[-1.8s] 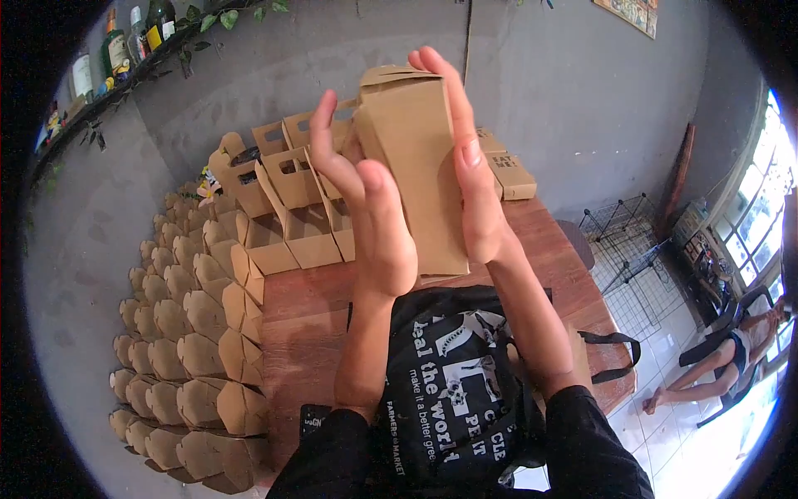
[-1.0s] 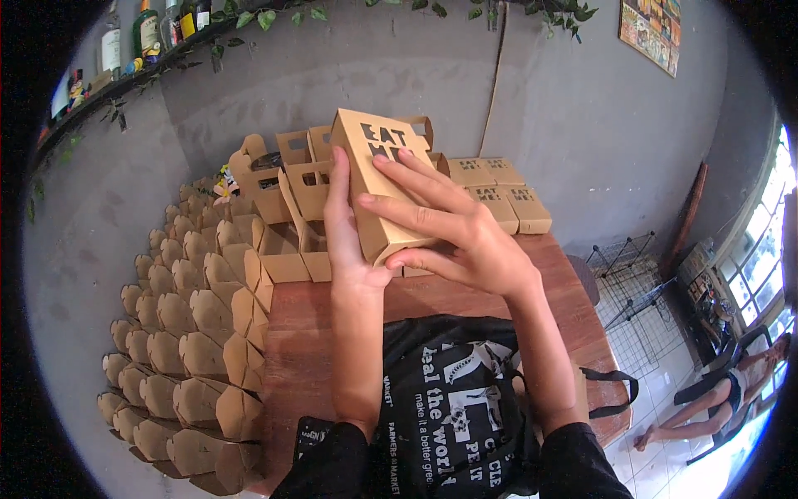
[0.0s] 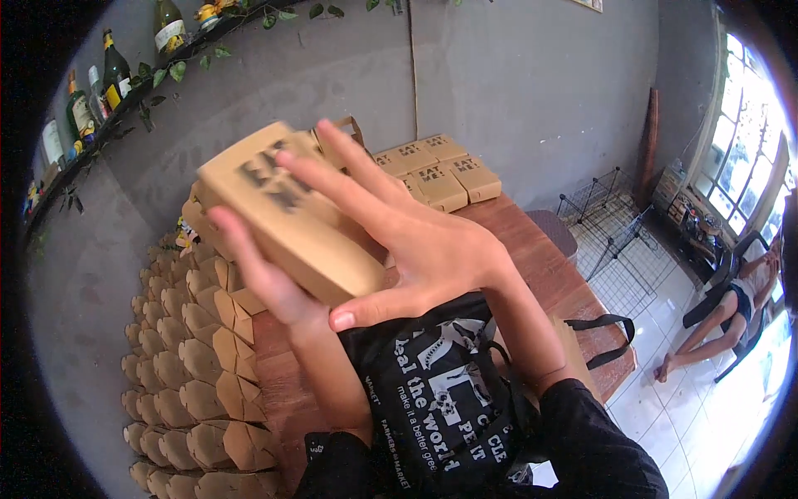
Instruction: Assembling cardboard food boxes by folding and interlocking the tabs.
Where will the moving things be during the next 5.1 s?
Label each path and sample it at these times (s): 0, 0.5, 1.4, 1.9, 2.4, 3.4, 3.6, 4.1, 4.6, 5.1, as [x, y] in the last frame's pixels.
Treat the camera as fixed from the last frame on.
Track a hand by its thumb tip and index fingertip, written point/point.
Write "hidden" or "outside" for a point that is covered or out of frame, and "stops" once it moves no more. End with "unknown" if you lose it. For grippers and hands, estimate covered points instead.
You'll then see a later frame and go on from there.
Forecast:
closed brown cardboard food box with EAT ME cutout: [293, 212] [406, 115] [409, 146] [384, 154] [373, 153] [386, 157] stops
left hand: [214, 221]/[247, 170] [249, 190]/[227, 161] [242, 218]/[213, 170] [235, 237]/[217, 167] [226, 240]/[206, 174] [228, 233]/[208, 169] unknown
right hand: [339, 327]/[297, 158] [419, 182]/[427, 105] [397, 168]/[419, 141] [393, 178]/[403, 153] [382, 172]/[378, 157] [542, 299]/[539, 269] [550, 367]/[561, 332] [532, 382]/[560, 348] [513, 340]/[538, 311] [537, 312]/[540, 305]

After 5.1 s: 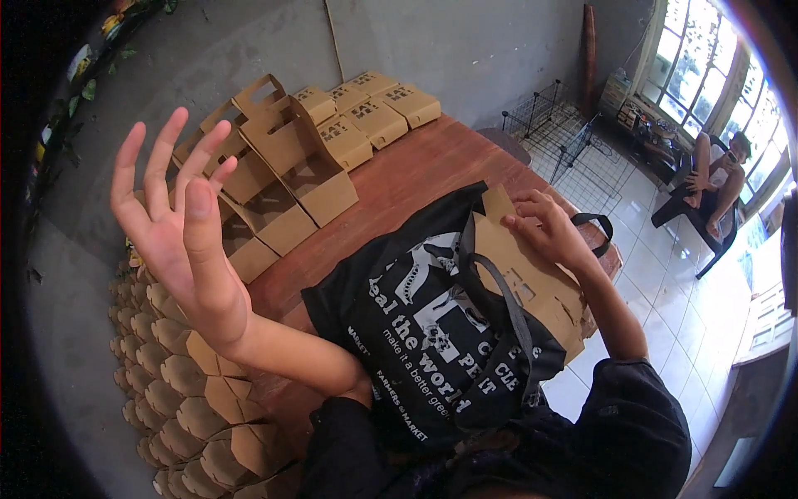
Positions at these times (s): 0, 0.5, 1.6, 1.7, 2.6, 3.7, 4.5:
foldable brown cardboard food box blank with EAT ME cutout: [524, 268] [527, 264] [535, 252] [536, 234] [612, 158] [309, 50] [255, 74]
left hand: [195, 174]/[142, 123] [179, 203]/[139, 139] [477, 176]/[474, 163] [480, 175]/[477, 163] [482, 248]/[486, 186] [277, 171]/[255, 131] [168, 189]/[184, 154]
right hand: [508, 223]/[509, 216] [511, 223]/[520, 230] [547, 214]/[545, 211] [548, 235]/[548, 229] [702, 154]/[674, 137] [260, 252]/[249, 158] [413, 6]/outside

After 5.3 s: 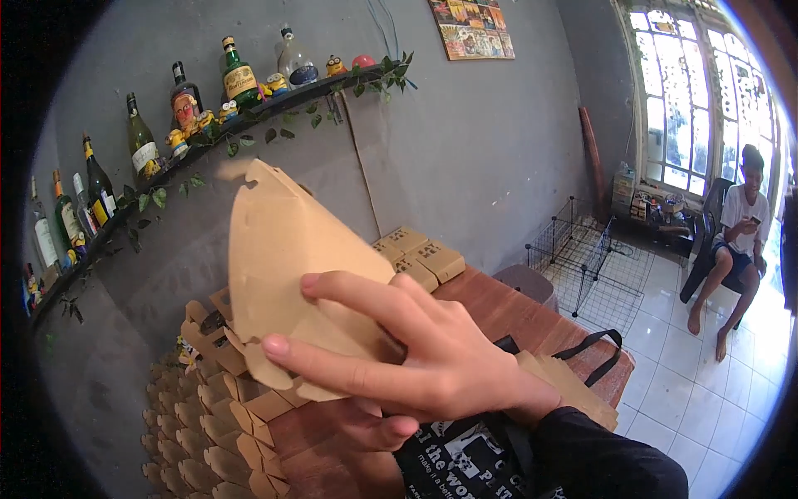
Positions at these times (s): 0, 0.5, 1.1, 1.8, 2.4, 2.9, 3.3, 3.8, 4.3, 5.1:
foldable brown cardboard food box blank with EAT ME cutout: [305, 268] [349, 264] [326, 288] [299, 277] [277, 286] [304, 267] [320, 264] [340, 264] [384, 265] [385, 282]
left hand: [391, 418]/[312, 296] [343, 390]/[299, 351] [328, 347]/[329, 310] [345, 348]/[338, 302] [354, 357]/[337, 309] [352, 351]/[335, 325] [363, 358]/[343, 320] [354, 367]/[344, 302] [374, 350]/[351, 285] [390, 387]/[384, 336]
right hand: [368, 367]/[290, 326] [372, 365]/[337, 317] [384, 364]/[377, 348] [380, 357]/[377, 340] [370, 344]/[383, 325] [382, 356]/[387, 334] [390, 357]/[392, 337] [382, 355]/[378, 293] [406, 303]/[412, 217] [411, 311]/[422, 244]

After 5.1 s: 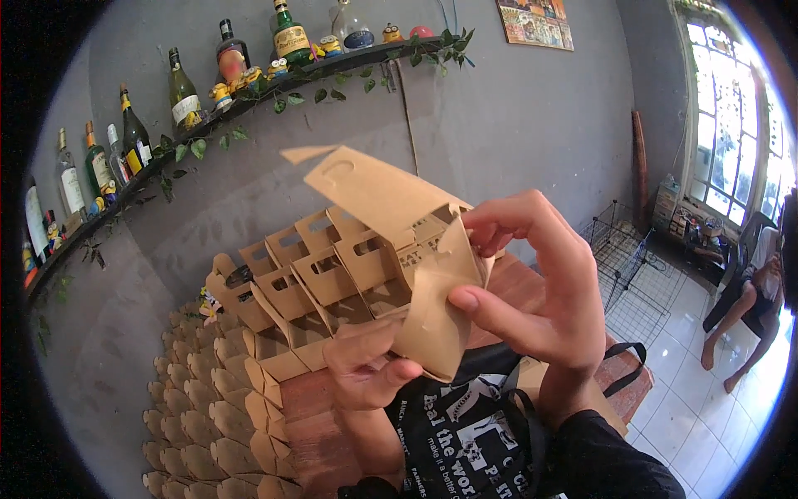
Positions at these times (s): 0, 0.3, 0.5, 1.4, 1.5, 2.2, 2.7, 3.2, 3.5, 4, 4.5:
foldable brown cardboard food box blank with EAT ME cutout: [430, 256] [428, 269] [417, 262] [396, 261] [395, 259] [248, 283] [238, 292] [235, 300] [238, 299] [241, 296] [244, 294]
left hand: [418, 373]/[418, 315] [432, 389]/[433, 338] [430, 382]/[430, 335] [378, 312]/[370, 271] [353, 303]/[346, 265] [245, 356]/[231, 339] [243, 359]/[228, 343] [232, 358]/[220, 343] [230, 357]/[217, 347] [229, 355]/[219, 338] [231, 347]/[218, 330]
right hand: [456, 292]/[477, 219] [462, 308]/[481, 254] [466, 306]/[482, 262] [434, 284]/[444, 264] [458, 261]/[468, 244] [689, 292]/[667, 258] [692, 288]/[673, 266] [690, 277]/[671, 261] [689, 276]/[666, 261] [681, 274]/[657, 263] [676, 271]/[650, 255]

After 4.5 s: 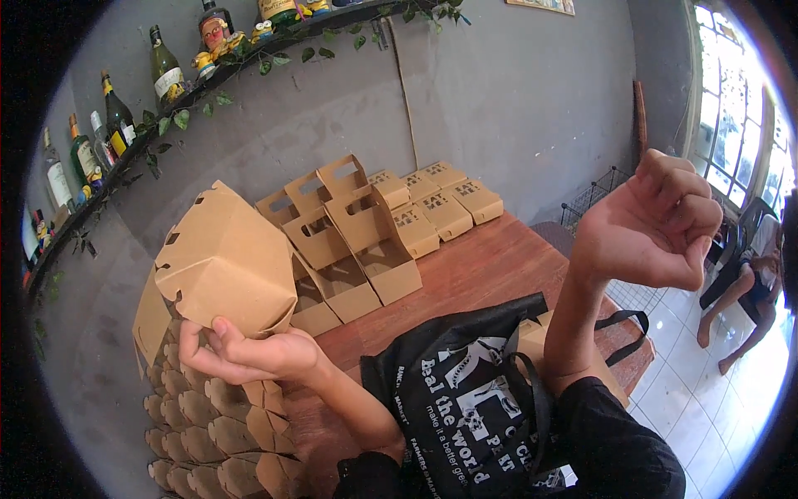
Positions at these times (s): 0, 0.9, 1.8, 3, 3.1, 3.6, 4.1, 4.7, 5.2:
foldable brown cardboard food box blank with EAT ME cutout: [222, 266] [328, 230] [320, 268] [362, 254] [357, 257] [358, 258] [361, 235] [410, 193] [472, 146]
left hand: [210, 326]/[197, 308] [365, 266]/[345, 239] [392, 292]/[350, 237] [462, 267]/[418, 205] [461, 271]/[421, 206] [444, 276]/[410, 218] [356, 249]/[351, 187] [456, 333]/[403, 196] [466, 336]/[435, 219]
right hand: [695, 239]/[668, 219] [403, 222]/[399, 186] [397, 250]/[384, 229] [459, 221]/[460, 203] [457, 221]/[454, 204] [432, 223]/[433, 160] [393, 325]/[372, 187] [418, 258]/[460, 106] [528, 145]/[559, 73]

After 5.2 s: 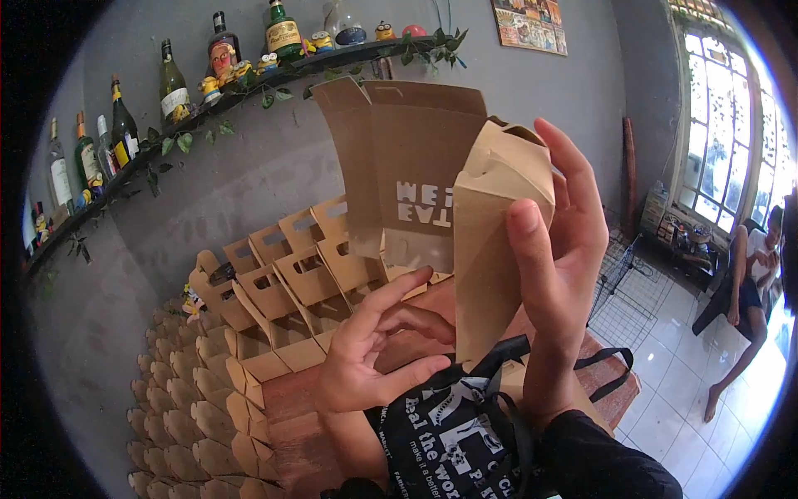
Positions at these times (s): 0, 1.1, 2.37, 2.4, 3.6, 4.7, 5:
foldable brown cardboard food box blank with EAT ME cutout: [461, 200] [411, 293] [425, 312] [427, 310] [378, 250] [362, 280] [349, 280]
left hand: [450, 373]/[425, 264] [370, 291]/[356, 276] [408, 291]/[402, 253] [408, 290]/[401, 252] [337, 260]/[320, 231] [374, 281]/[364, 240] [357, 285]/[348, 241]
right hand: [511, 202]/[547, 128] [412, 244]/[407, 223] [439, 267]/[426, 255] [436, 269]/[425, 256] [421, 320]/[386, 283] [397, 284]/[400, 270] [384, 281]/[395, 270]

